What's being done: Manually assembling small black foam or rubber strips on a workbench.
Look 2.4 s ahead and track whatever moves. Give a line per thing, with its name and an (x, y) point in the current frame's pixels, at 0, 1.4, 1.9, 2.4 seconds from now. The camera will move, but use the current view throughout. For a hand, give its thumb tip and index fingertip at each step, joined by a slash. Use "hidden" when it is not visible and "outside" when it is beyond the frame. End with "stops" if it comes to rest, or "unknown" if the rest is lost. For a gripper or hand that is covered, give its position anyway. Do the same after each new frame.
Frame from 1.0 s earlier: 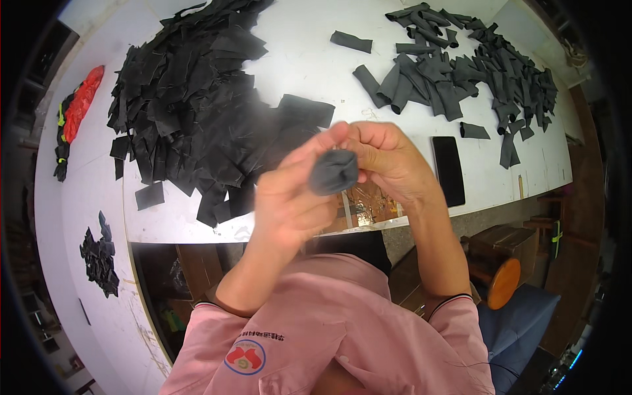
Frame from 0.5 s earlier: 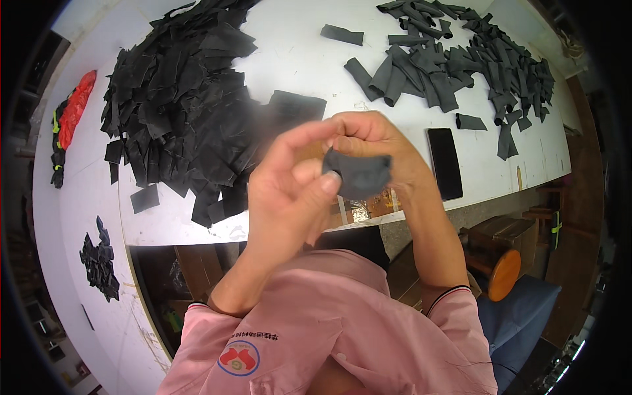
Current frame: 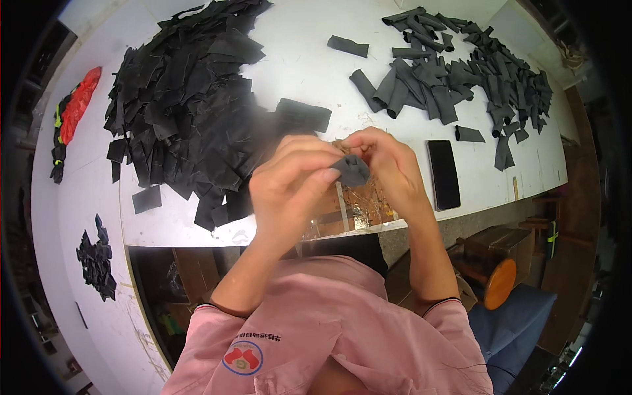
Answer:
dark gray fabric sleeve: (351, 170) (348, 169) (335, 167) (329, 166)
left hand: (330, 177)/(331, 161) (356, 175)/(353, 161) (318, 166)/(327, 153) (307, 158)/(313, 142)
right hand: (352, 151)/(350, 155) (337, 182)/(337, 171) (334, 184)/(349, 180) (327, 187)/(345, 184)

